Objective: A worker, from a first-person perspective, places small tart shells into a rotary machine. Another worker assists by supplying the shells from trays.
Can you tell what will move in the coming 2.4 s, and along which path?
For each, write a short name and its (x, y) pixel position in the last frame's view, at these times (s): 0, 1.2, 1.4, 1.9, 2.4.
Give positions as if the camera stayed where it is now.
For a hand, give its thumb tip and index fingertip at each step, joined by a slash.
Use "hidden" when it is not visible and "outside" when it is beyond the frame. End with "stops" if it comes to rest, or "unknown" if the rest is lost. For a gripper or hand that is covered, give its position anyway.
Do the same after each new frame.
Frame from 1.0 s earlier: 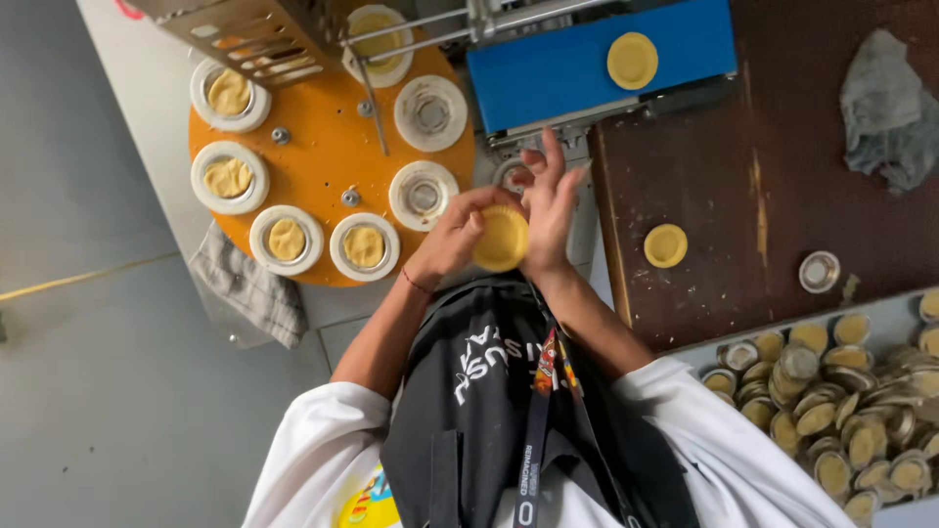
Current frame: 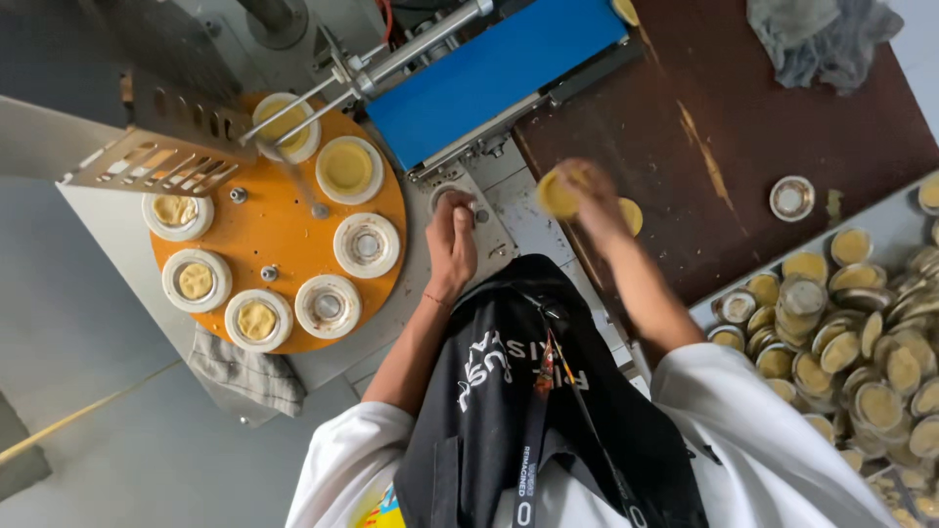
yellow pressed tart shell: (559, 192) (605, 138) stops
yellow pressed tart shell: (346, 167) (400, 255) (415, 274) (416, 264) (454, 236)
left hand: (451, 205)/(474, 198) (379, 283)/(389, 219) (369, 265)/(429, 238) (365, 277)/(417, 221) (411, 221)/(416, 184)
right hand: (559, 177)/(566, 165) (411, 306)/(404, 191) (454, 185)/(427, 162) (468, 218)/(431, 188) (502, 202)/(470, 174)

